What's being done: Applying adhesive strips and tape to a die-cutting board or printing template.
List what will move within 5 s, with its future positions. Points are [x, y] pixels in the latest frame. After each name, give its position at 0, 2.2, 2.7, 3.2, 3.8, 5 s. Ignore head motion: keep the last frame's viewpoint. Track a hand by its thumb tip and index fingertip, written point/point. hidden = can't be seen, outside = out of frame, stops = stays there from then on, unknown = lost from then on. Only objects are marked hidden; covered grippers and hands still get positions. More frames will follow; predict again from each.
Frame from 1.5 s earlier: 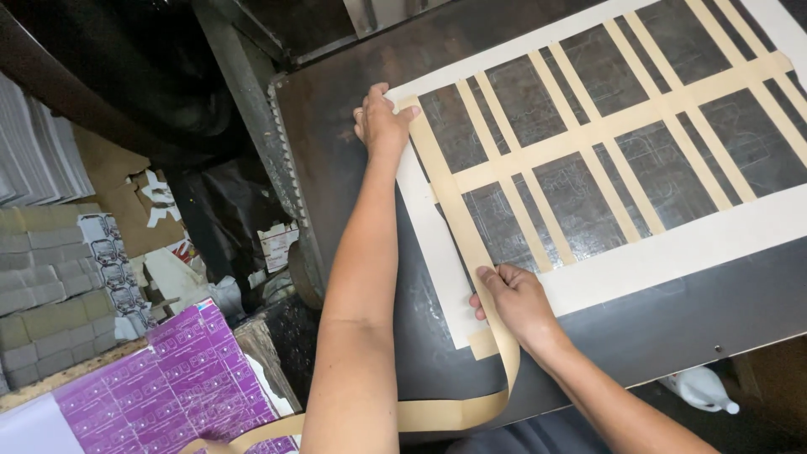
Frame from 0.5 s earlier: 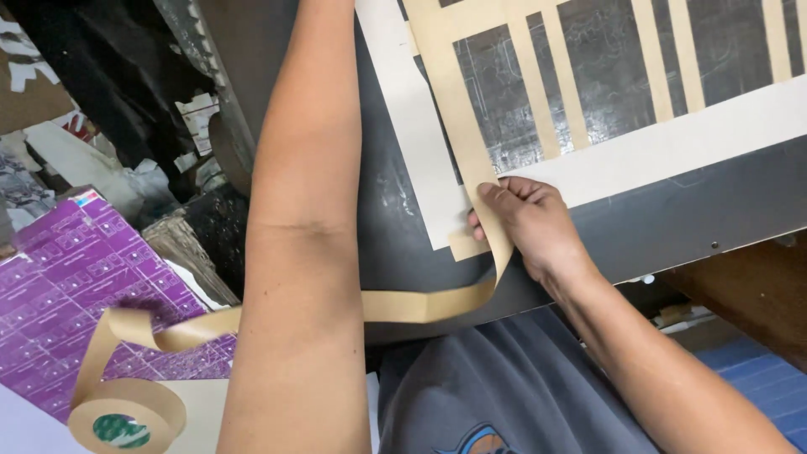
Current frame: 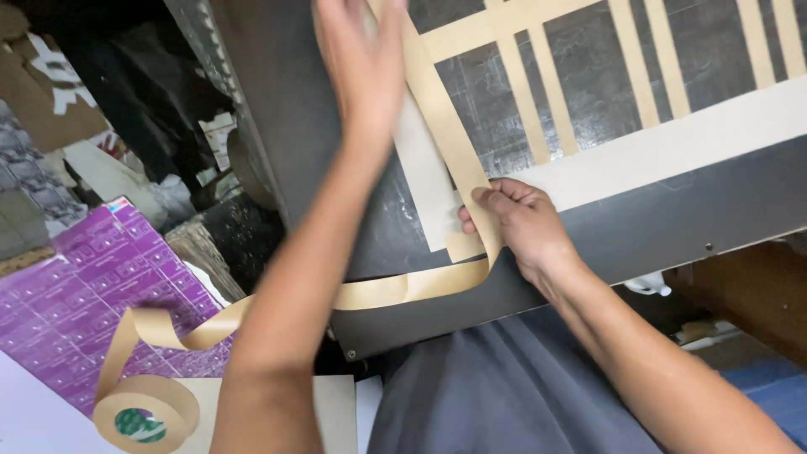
strip of brown paper tape: [441, 113] [451, 92] [447, 113] [448, 130] [452, 121] [465, 86]
red and black utility knife: hidden hidden [496, 236] [466, 234] [465, 231] [476, 100]
left hand: [415, 52]/[374, 43] [428, 209]/[418, 208] [421, 225]/[407, 217] [422, 228]/[412, 220] [425, 226]/[422, 215] [347, 450]/[309, 435]

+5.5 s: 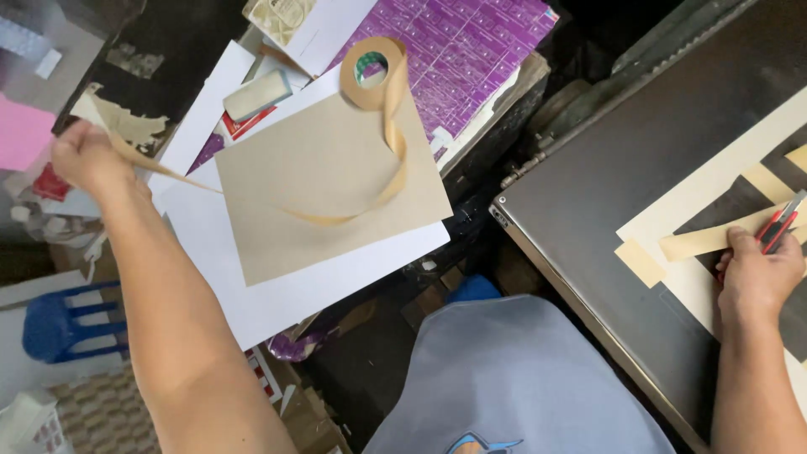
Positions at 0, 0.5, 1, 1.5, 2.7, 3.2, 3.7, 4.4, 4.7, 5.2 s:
roll of brown paper tape: [373, 72] [373, 72] [386, 87] [375, 90] [374, 80] [364, 66] [415, 30] hidden hidden hidden
strip of brown paper tape: [757, 224] [753, 257] [775, 241] [761, 242] [775, 237] [751, 226] [697, 210] [804, 406] outside outside
red and black utility knife: [775, 228] [791, 257] [798, 248] [791, 249] [790, 250] [768, 243] [688, 256] outside outside outside
left hand: [92, 126]/[81, 116] [252, 98]/[236, 92] [378, 69]/[377, 46] [366, 75]/[369, 38] [371, 69]/[360, 30] [352, 69]/[343, 48] [618, 178]/[622, 194] outside outside outside
right hand: [732, 230]/[748, 233] [756, 256]/[762, 266] [755, 246]/[767, 254] [748, 244]/[760, 250] [747, 247]/[757, 257] [738, 242]/[767, 234] [658, 251]/[666, 239] outside outside outside

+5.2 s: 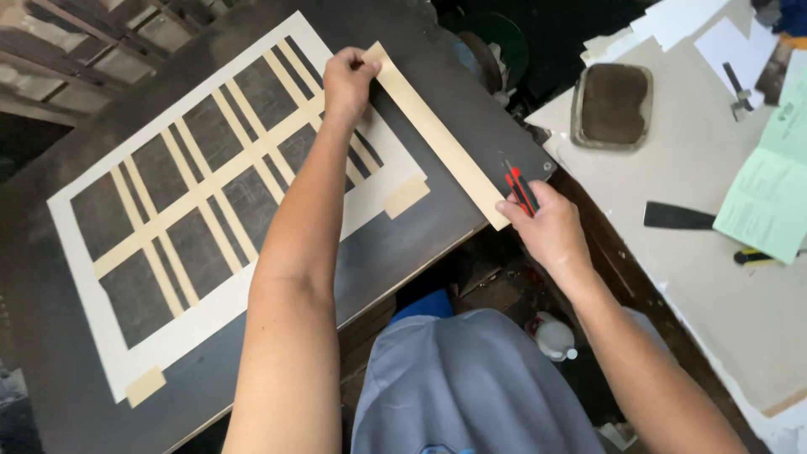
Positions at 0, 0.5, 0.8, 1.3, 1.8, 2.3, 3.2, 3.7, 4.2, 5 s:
strip of brown paper tape: [438, 136] [428, 115] [423, 116] [431, 136] [433, 134] [432, 136] [434, 137] [435, 139] [438, 141] [409, 92]
red and black utility knife: [521, 190] [494, 168] [437, 81] [380, 51] [379, 52] [378, 50] [380, 49] [384, 53] [394, 62] [411, 77]
left hand: [378, 66]/[372, 63] [377, 57]/[368, 44] [379, 66]/[362, 44] [360, 46]/[353, 27] [363, 50]/[367, 33] [363, 50]/[370, 36] [365, 51]/[373, 42] [365, 51]/[373, 42] [379, 51]/[375, 45] [378, 62]/[390, 49]
right hand: [500, 207]/[515, 205] [483, 181]/[509, 170] [433, 97]/[441, 83] [383, 61]/[386, 46] [384, 61]/[386, 49] [386, 62]/[389, 50] [389, 62]/[391, 49] [394, 63]/[397, 54] [408, 76]/[406, 63] [424, 92]/[423, 76]

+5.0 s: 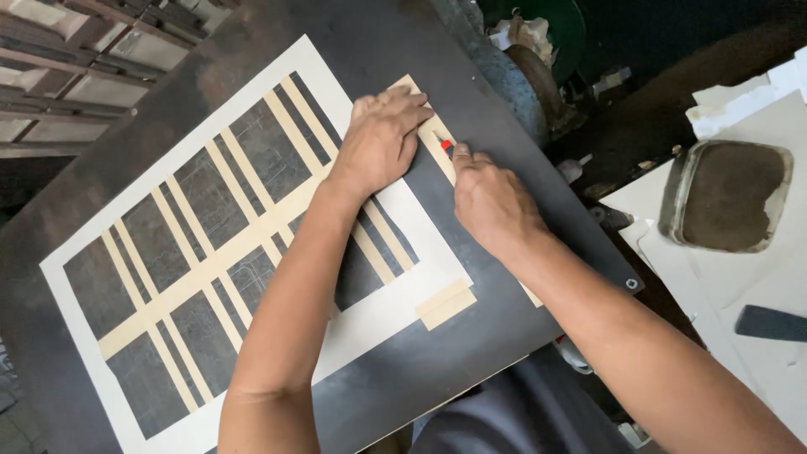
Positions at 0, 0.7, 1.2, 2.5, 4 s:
strip of brown paper tape: [448, 164] [459, 178] [466, 182] [468, 180] [473, 201]
red and black utility knife: [451, 151] [472, 181] [498, 219] [538, 277] [536, 253]
left hand: [408, 125]/[424, 109] [416, 171]/[441, 132] [419, 178]/[445, 138] [476, 251]/[500, 208] [453, 126]/[402, 119]
right hand: [469, 176]/[467, 147] [490, 203]/[491, 179] [520, 249]/[517, 216] [563, 311]/[560, 274] [516, 279]/[545, 259]

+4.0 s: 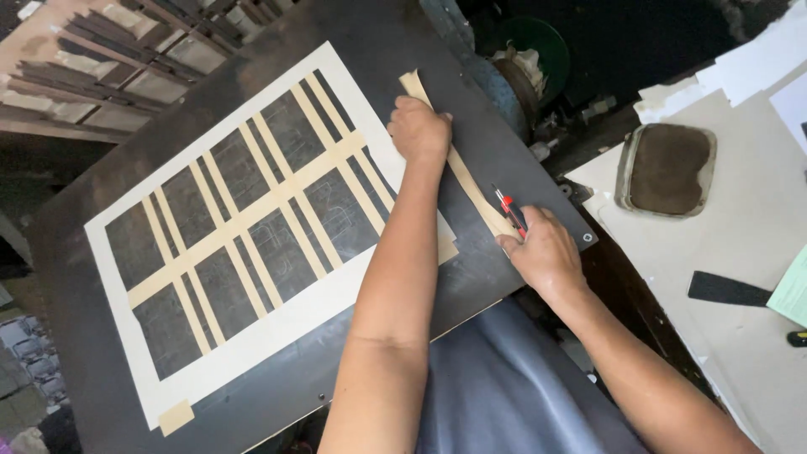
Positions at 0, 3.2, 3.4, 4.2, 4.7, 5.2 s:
strip of brown paper tape: [463, 174] hidden [341, 305] outside [248, 412] [311, 342]
red and black utility knife: [514, 216] hidden [461, 254] [347, 366] [544, 254] [632, 243]
left hand: [449, 114]/[407, 108] outside outside outside/[212, 449] [229, 425]/[240, 398] [313, 357]/[320, 333]

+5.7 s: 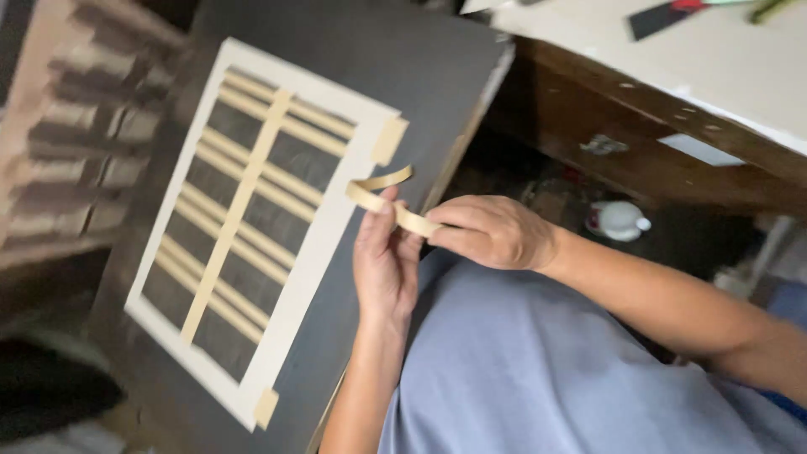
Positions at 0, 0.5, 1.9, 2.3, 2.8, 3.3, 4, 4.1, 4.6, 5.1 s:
strip of brown paper tape: [378, 202] [487, 9] outside outside outside outside outside outside outside [573, 8]
left hand: [384, 205]/[395, 188] outside [541, 26]/outside [543, 24]/outside [543, 18]/outside [541, 20]/outside [545, 16]/outside stops
right hand: [441, 240]/[436, 230] [575, 37]/[574, 28] [561, 2]/outside [557, 3]/outside outside [561, 0]/outside outside stops

